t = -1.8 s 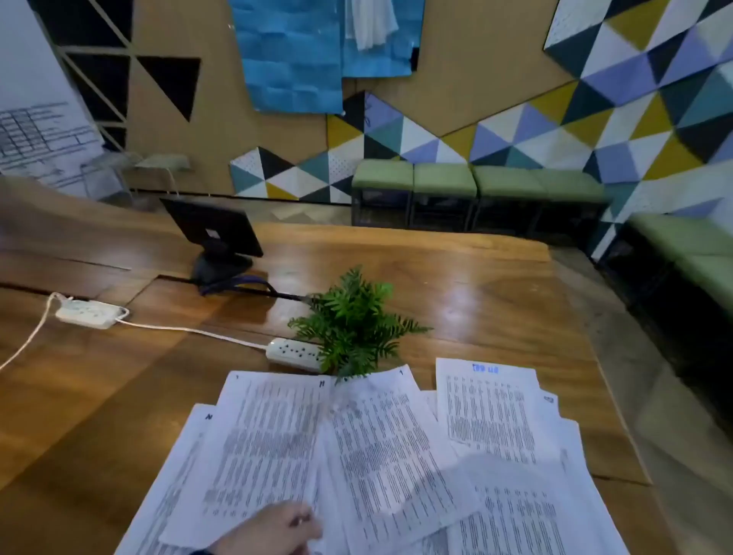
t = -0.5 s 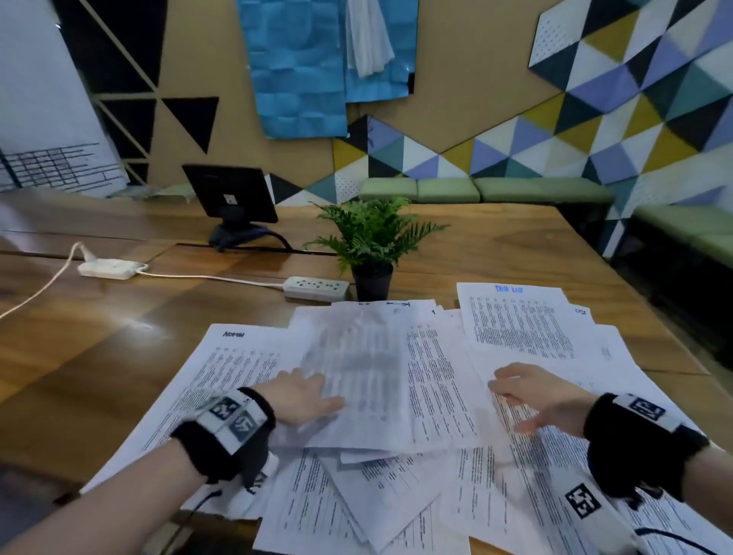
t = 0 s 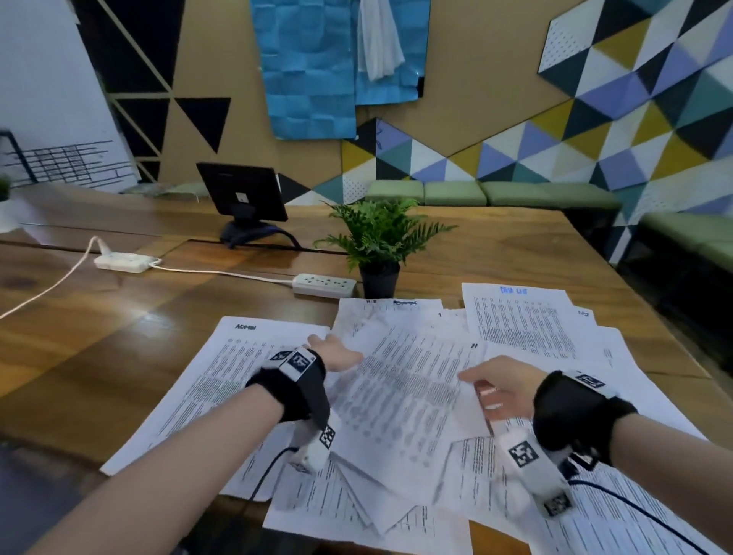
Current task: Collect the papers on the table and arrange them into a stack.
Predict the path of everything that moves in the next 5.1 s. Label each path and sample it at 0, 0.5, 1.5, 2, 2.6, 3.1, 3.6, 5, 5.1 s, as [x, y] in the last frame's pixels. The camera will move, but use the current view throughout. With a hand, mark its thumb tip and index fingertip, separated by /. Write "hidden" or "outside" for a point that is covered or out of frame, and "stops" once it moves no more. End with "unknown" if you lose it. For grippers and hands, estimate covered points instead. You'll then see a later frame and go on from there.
stack of printed papers: [401, 395] [406, 381] [398, 391] [397, 395] [394, 398] [398, 398] [394, 402] [432, 414] [419, 407]
left hand: [360, 354]/[322, 333] [353, 358]/[354, 351] [336, 359]/[344, 340] [342, 363]/[343, 353] [340, 372]/[348, 364] [342, 371]/[351, 359] [335, 373]/[340, 362] [347, 376]/[361, 380] [361, 349]/[363, 367]
right hand: [461, 387]/[470, 385] [483, 354]/[488, 345] [609, 442]/[619, 434] [643, 420]/[663, 429] [569, 418]/[635, 385] [587, 399]/[620, 343] [693, 342]/[683, 310] [527, 387]/[516, 393] [487, 380]/[484, 387]

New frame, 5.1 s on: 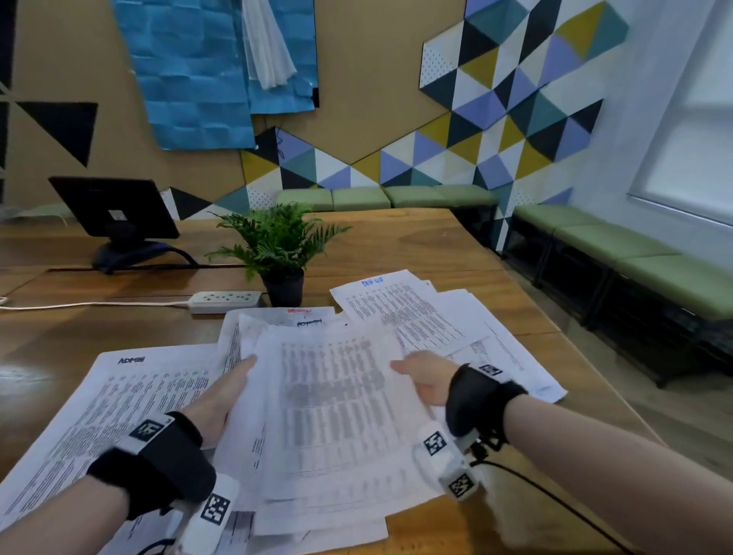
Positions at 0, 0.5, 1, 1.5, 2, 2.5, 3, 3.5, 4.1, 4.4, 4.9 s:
stack of printed papers: [334, 406] [269, 379] [376, 332] [423, 363] [452, 367] [459, 357] [374, 335] [291, 391] [361, 363] [436, 371] [450, 369]
left hand: [266, 360]/[273, 379] [207, 383]/[213, 349] [328, 365]/[341, 337] [374, 348]/[348, 342] [413, 350]/[402, 339] [414, 362]/[404, 343] [322, 322]/[320, 307] [240, 371]/[228, 362] [299, 377]/[312, 352] [376, 371]/[373, 350] [293, 362]/[287, 354]
right hand: [391, 367]/[389, 373] [435, 342]/[464, 317] [474, 357]/[475, 363] [486, 353]/[502, 359] [503, 365]/[508, 353] [526, 384]/[507, 359] [439, 368]/[425, 369] [354, 382]/[355, 384] [491, 389]/[529, 366] [510, 371]/[510, 386] [506, 385]/[498, 372]

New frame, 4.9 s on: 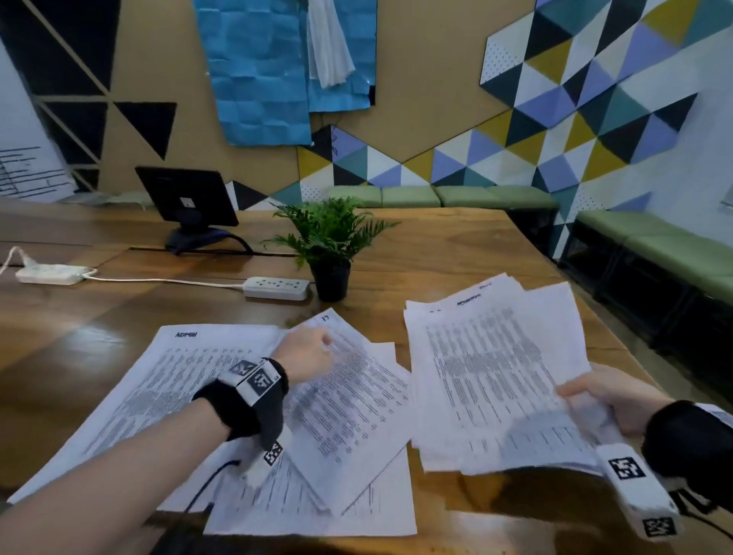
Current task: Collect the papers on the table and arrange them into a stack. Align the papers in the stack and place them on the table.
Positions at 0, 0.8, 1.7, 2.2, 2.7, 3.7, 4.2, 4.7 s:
stack of printed papers: [495, 375] [462, 325] [390, 371] [229, 390] [283, 408] [427, 389] [445, 210] [423, 287]
left hand: [335, 350]/[330, 342] [341, 380]/[324, 357] [325, 373]/[325, 337] [161, 383]/[138, 374] [228, 397]/[196, 383] [367, 358]/[350, 323] [366, 257]/[367, 231] [367, 286]/[341, 255]
right hand: [558, 399]/[549, 385] [492, 364]/[481, 367] [439, 390]/[432, 392] [299, 393]/[295, 393] [344, 401]/[352, 398] [465, 400]/[468, 395] [493, 286]/[482, 254] [473, 288]/[467, 271]

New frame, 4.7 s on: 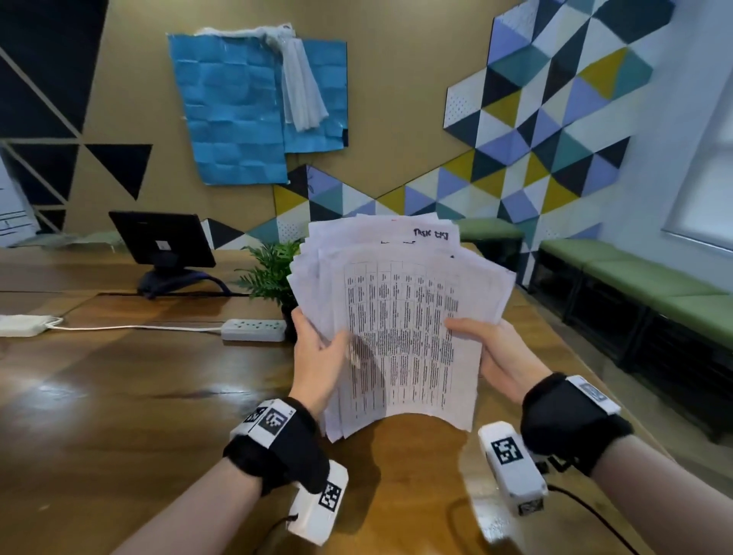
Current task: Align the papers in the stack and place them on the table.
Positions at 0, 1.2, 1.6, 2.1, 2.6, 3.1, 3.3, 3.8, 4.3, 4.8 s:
stack of printed papers: [401, 326] [406, 331] [426, 349] [415, 354] [410, 361] [409, 362] [412, 361] [416, 358] [410, 353] [397, 339]
left hand: [347, 328]/[321, 299] [382, 277]/[393, 272] [349, 299]/[341, 280] [350, 319]/[314, 261] [349, 312]/[357, 294] [350, 320]/[354, 285] [357, 322]/[347, 300] [418, 320]/[429, 302] [363, 323]/[367, 299] [343, 333]/[340, 320]
right hand: [447, 326]/[441, 309] [459, 288]/[457, 258] [504, 332]/[492, 312] [494, 332]/[510, 292] [483, 315]/[473, 290] [484, 316]/[469, 285] [495, 321]/[475, 302] [512, 346]/[555, 295] [464, 342]/[454, 318] [451, 366]/[453, 337]

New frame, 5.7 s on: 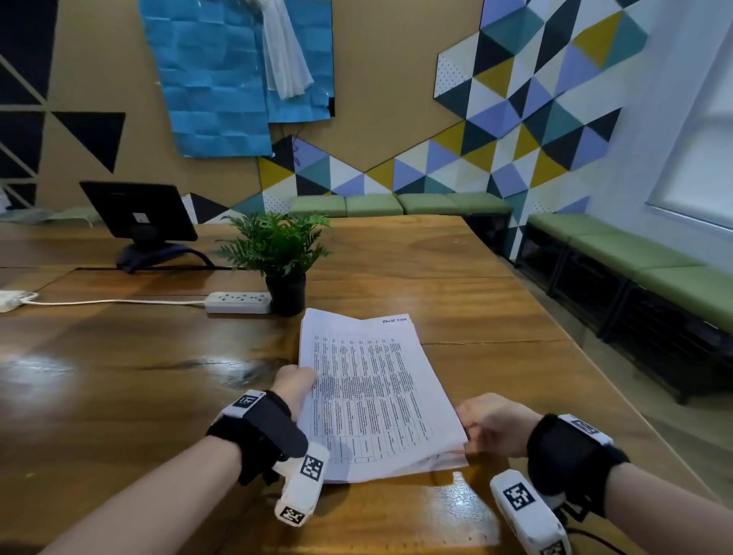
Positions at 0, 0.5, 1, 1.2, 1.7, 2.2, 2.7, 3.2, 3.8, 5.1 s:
stack of printed papers: [372, 395] [377, 379] [399, 300] [405, 303] [403, 306] [408, 300] [409, 302] [406, 295] [403, 300] [405, 389]
left hand: [311, 384]/[317, 381] [325, 360]/[325, 345] [357, 294]/[344, 264] [360, 266]/[320, 214] [352, 253]/[368, 208] [356, 235]/[362, 200] [353, 243]/[362, 213] [343, 243]/[347, 250] [332, 202]/[333, 217] [347, 375]/[346, 373]
right hand: [463, 435]/[454, 433] [449, 375]/[459, 360] [435, 288]/[430, 264] [460, 254]/[496, 210] [472, 238]/[462, 217] [460, 233]/[464, 184] [468, 237]/[461, 204] [463, 240]/[456, 229] [451, 273]/[450, 256] [463, 394]/[466, 393]

